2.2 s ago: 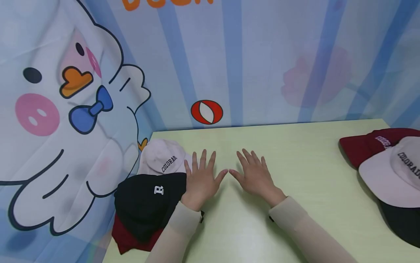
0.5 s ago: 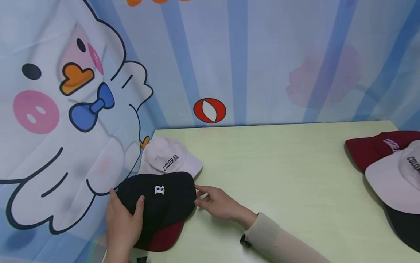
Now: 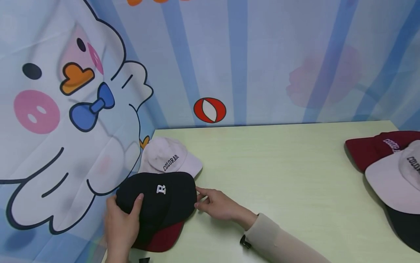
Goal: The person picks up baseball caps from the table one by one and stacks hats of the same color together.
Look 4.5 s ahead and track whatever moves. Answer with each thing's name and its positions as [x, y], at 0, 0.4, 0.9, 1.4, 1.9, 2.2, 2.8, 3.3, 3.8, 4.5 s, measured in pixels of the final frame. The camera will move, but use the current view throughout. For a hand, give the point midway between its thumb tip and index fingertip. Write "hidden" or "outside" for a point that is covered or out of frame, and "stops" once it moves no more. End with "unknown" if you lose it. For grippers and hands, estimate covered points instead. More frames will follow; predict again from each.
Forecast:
black cap with white R: [157, 202] [159, 201] [166, 197] [183, 197] [208, 209] [218, 210] [230, 201] [235, 190] [233, 184] [233, 182]
left hand: [134, 189] [138, 181] [147, 173] [166, 169] [195, 170] [202, 170] [205, 161] [206, 151] [204, 144] [211, 141]
right hand: [195, 190] [196, 190] [204, 182] [209, 171] [210, 161] [215, 168] [228, 161] [238, 153] [239, 153] [247, 156]

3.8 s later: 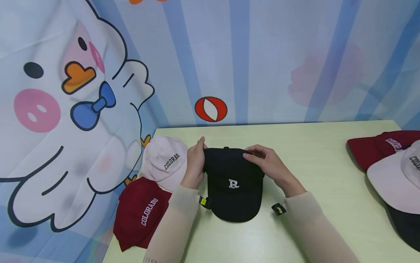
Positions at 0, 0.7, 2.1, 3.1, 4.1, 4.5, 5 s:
black cap with white R: [234, 183] [234, 180] [235, 167] [230, 156] [229, 151] stops
left hand: [205, 143] [212, 140] [215, 145] [215, 136] [205, 143] [187, 161] [153, 177]
right hand: [240, 152] [248, 155] [250, 152] [241, 151] [236, 152] [220, 164] [197, 188]

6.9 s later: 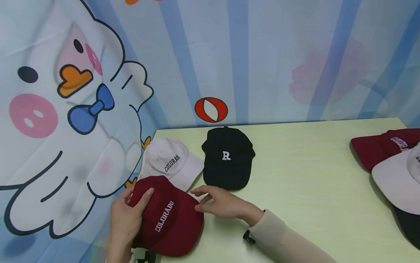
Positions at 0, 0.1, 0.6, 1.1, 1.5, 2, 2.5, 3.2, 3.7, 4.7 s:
maroon Colorado cap: [166, 216] [171, 215] [197, 214] [216, 220] [222, 212] [242, 189] [270, 174] [289, 166] [288, 165] [286, 163]
left hand: [154, 183] [160, 182] [190, 177] [212, 177] [218, 164] [222, 150] [248, 145] [266, 134] [269, 136] [264, 140]
right hand: [194, 195] [196, 191] [202, 173] [210, 180] [225, 180] [251, 157] [280, 142] [299, 136] stops

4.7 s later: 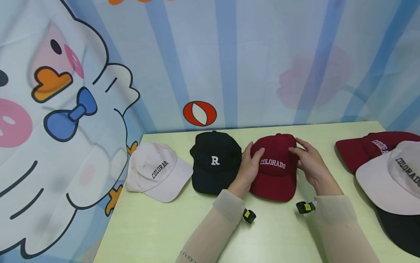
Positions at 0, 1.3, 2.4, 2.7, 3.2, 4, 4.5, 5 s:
white Colorado cap: [157, 170] [157, 170] [157, 170] [157, 170] [159, 172] [158, 169] [156, 172] [178, 184]
left hand: [253, 143] [254, 145] [197, 155] [164, 159] [135, 161] [136, 157] [132, 151] [155, 154]
right hand: [286, 141] [284, 141] [231, 160] [201, 176] [187, 179] [185, 183] [191, 175] [205, 156]

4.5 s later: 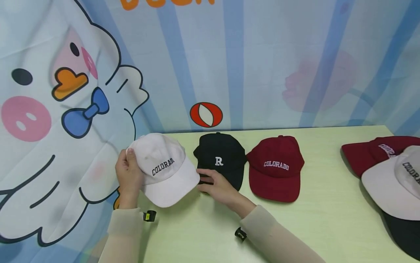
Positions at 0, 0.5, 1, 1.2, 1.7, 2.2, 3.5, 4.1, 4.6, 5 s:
white Colorado cap: [164, 169] [186, 179] [208, 191] [214, 192] [225, 194] [248, 194] [335, 186] [356, 184] [340, 175] [333, 171]
left hand: [141, 150] [163, 152] [191, 159] [196, 160] [203, 161] [224, 157] [295, 145] [306, 153] [309, 157] [308, 158]
right hand: [197, 174] [211, 156] [215, 157] [224, 159] [235, 159] [259, 159] [363, 150] [380, 148] [360, 146] [349, 142]

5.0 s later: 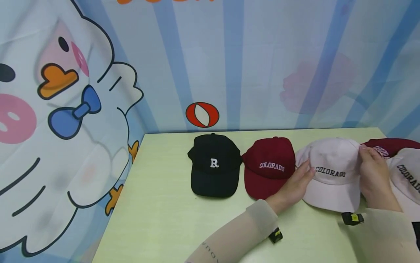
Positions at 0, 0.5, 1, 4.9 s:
white Colorado cap: [330, 173] [318, 170] [309, 169] [303, 157]
white Colorado cap: [407, 179] [407, 179] [407, 179] [363, 180]
left hand: [305, 160] [295, 161] [292, 161] [302, 170]
right hand: [345, 144] [333, 141] [323, 141] [372, 158]

